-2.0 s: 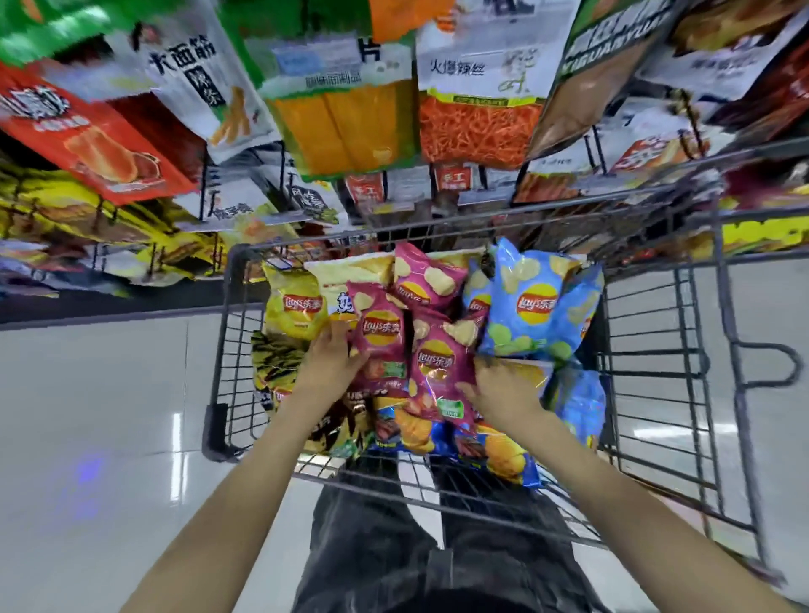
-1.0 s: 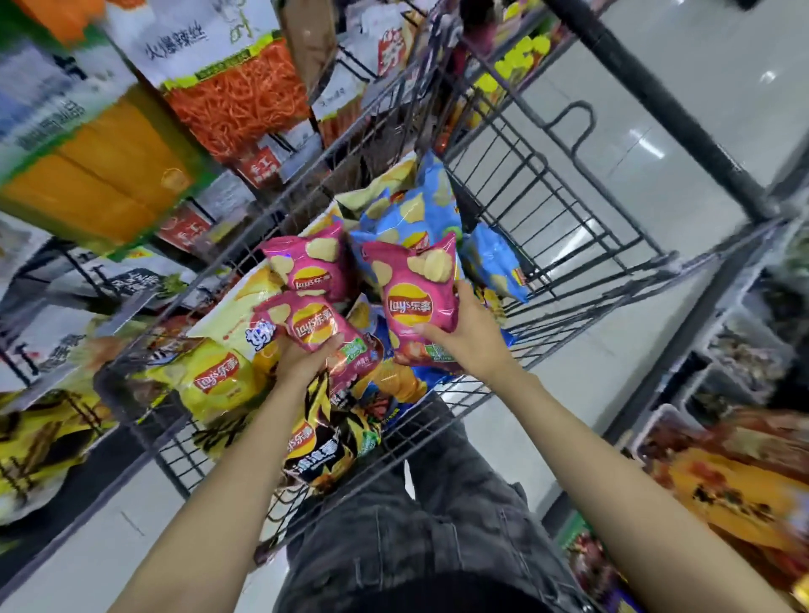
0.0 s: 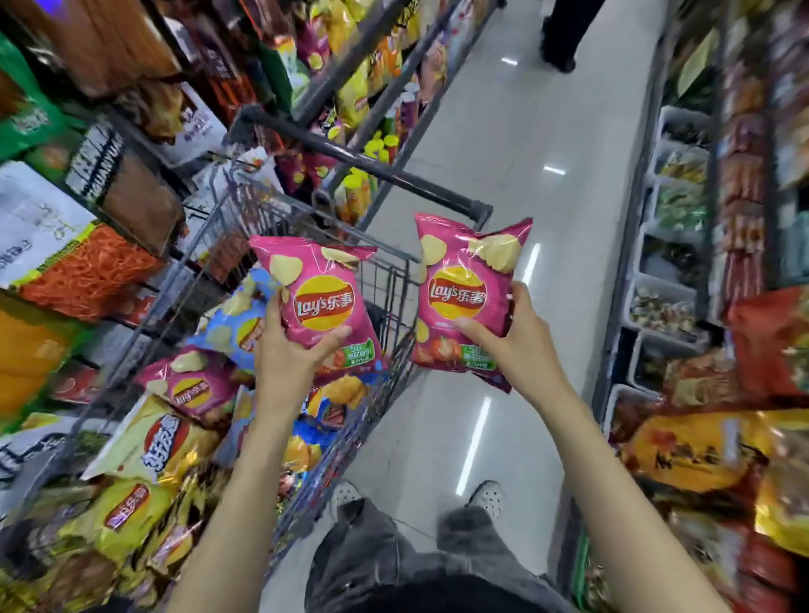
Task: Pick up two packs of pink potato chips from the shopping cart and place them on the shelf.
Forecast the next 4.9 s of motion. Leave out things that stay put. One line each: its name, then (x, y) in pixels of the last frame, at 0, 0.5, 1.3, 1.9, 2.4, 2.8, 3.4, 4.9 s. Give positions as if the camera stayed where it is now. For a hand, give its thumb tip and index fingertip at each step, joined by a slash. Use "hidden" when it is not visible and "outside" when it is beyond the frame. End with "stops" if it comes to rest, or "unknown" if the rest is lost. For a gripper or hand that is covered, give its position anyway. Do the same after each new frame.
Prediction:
pink Lay's chip bag: (322, 307) (584, 250) outside outside outside outside outside outside
pink Lay's chip bag: (464, 298) (748, 283) (735, 4) outside outside outside outside outside
left hand: (360, 325)/(303, 286) (614, 265)/(571, 225) outside outside outside outside outside outside
right hand: (468, 319)/(498, 286) (734, 298)/(757, 280) (725, 17)/(746, 9) outside outside outside outside outside

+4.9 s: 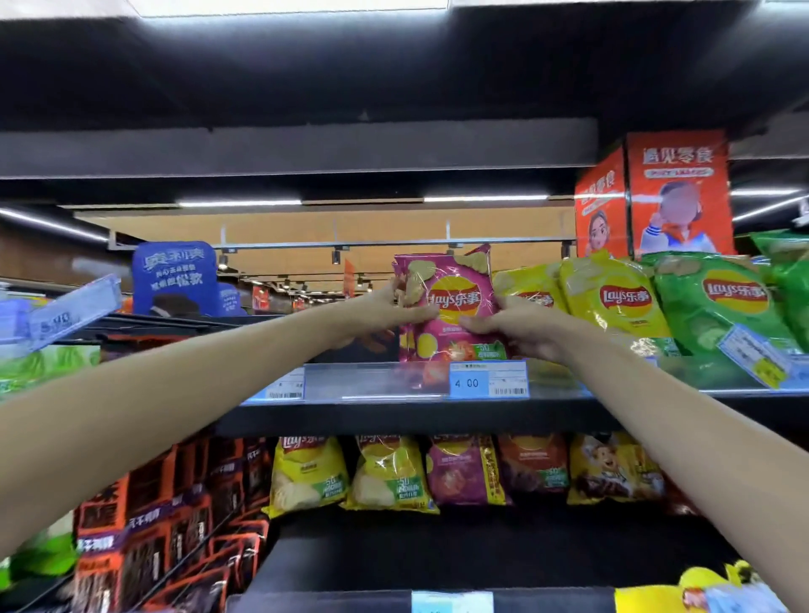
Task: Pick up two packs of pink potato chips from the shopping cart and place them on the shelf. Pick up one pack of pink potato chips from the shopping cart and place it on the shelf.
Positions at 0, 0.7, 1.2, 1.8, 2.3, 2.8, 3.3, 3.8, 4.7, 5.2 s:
pink Lay's chip bag: (451, 310) (467, 312) (485, 307) hidden hidden hidden hidden hidden hidden hidden
left hand: (437, 305)/(414, 290) (451, 319)/(434, 305) (420, 355)/(427, 315) unknown
right hand: (453, 326)/(463, 314) (502, 340)/(519, 298) (473, 380)/(472, 361) unknown

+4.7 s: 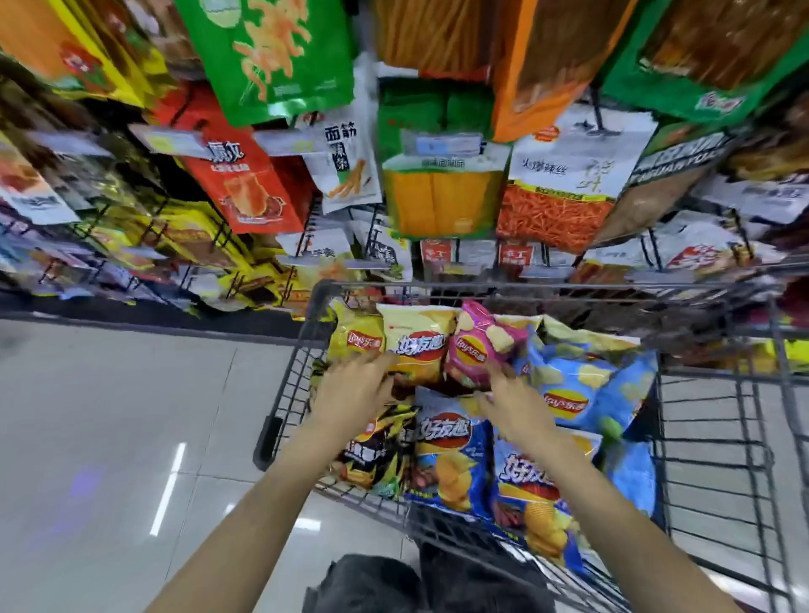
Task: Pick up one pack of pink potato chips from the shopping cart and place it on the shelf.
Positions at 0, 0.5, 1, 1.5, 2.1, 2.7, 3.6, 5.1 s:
pink Lay's chip bag: (480, 345) (479, 348) (463, 339) (462, 333) (591, 596) hidden hidden hidden
left hand: (392, 377)/(398, 356) (420, 348)/(425, 334) (404, 356)/(409, 345) (368, 369)/(383, 356) (451, 493)/(476, 478) outside outside unknown
right hand: (475, 390)/(487, 361) (475, 380)/(489, 369) (468, 351)/(491, 345) (463, 345)/(501, 336) outside unknown

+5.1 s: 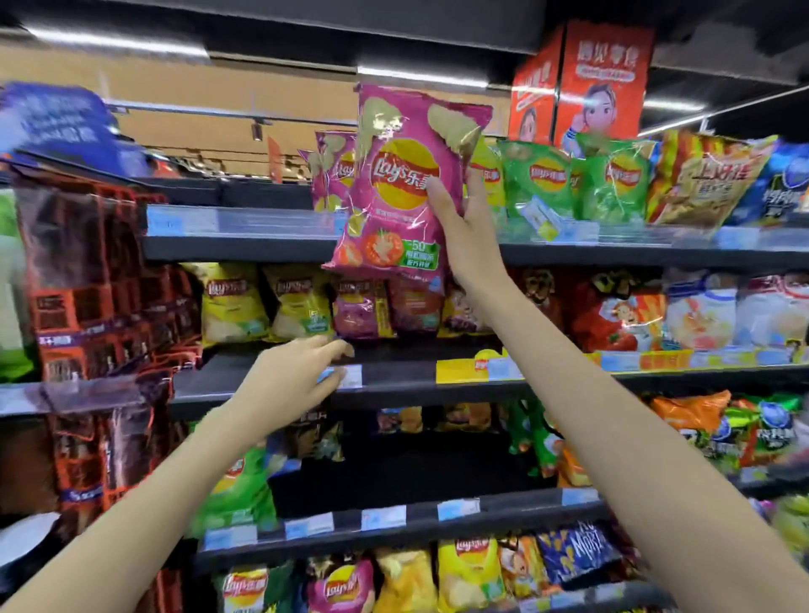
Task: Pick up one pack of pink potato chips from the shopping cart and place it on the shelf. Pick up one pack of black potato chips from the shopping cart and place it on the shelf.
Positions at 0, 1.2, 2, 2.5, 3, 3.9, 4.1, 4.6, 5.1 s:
pink Lay's chip bag: (407, 185) (367, 162) (408, 164) hidden hidden hidden hidden hidden hidden
left hand: (346, 369)/(350, 351) (313, 338)/(315, 322) outside/(270, 595) unknown
right hand: (425, 172)/(448, 165) (384, 180)/(409, 160) (362, 558)/(355, 518) unknown

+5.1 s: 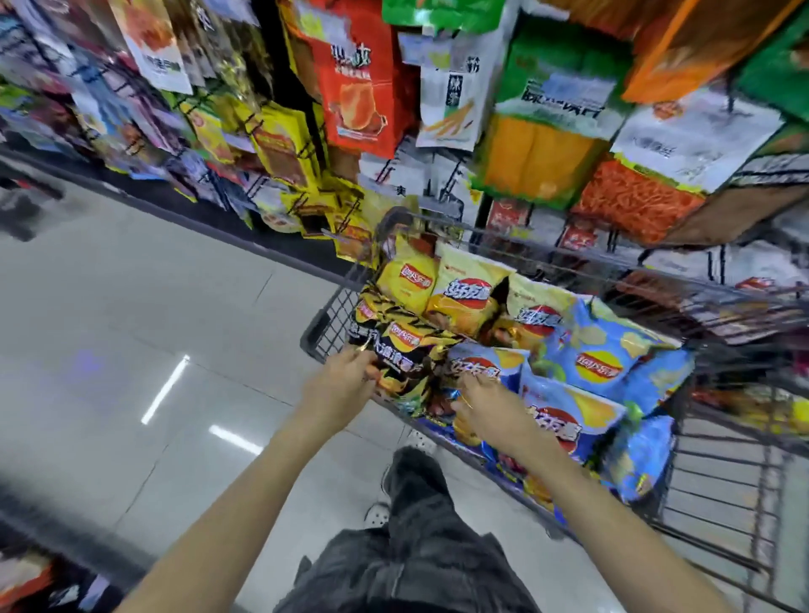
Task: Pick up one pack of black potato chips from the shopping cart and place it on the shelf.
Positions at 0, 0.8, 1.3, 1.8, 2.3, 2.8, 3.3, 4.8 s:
black and yellow Lay's chip bag: (407, 356) (407, 347) (423, 323) (517, 352) outside hidden hidden outside
left hand: (376, 372)/(375, 351) (378, 381)/(379, 336) (396, 331)/(408, 303) (461, 344)/(489, 325) outside outside unknown
right hand: (452, 395)/(464, 374) (421, 355)/(450, 347) (453, 334)/(486, 345) (565, 386)/(606, 412) outside unknown

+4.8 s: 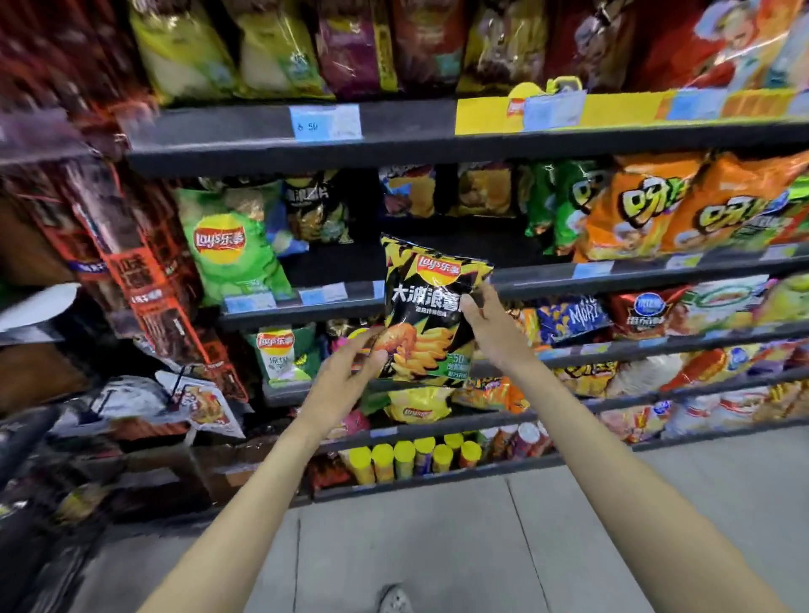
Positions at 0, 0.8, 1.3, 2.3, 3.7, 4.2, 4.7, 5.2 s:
black and yellow Lay's chip bag: (429, 313) (351, 217) (334, 219) (328, 218) hidden hidden hidden hidden
left hand: (385, 346)/(385, 324) (348, 255)/(327, 229) (343, 257)/(314, 235) (300, 334)/(280, 308) unknown
right hand: (464, 289)/(476, 277) (364, 198)/(379, 194) (353, 247)/(354, 204) (325, 280)/(321, 274) unknown

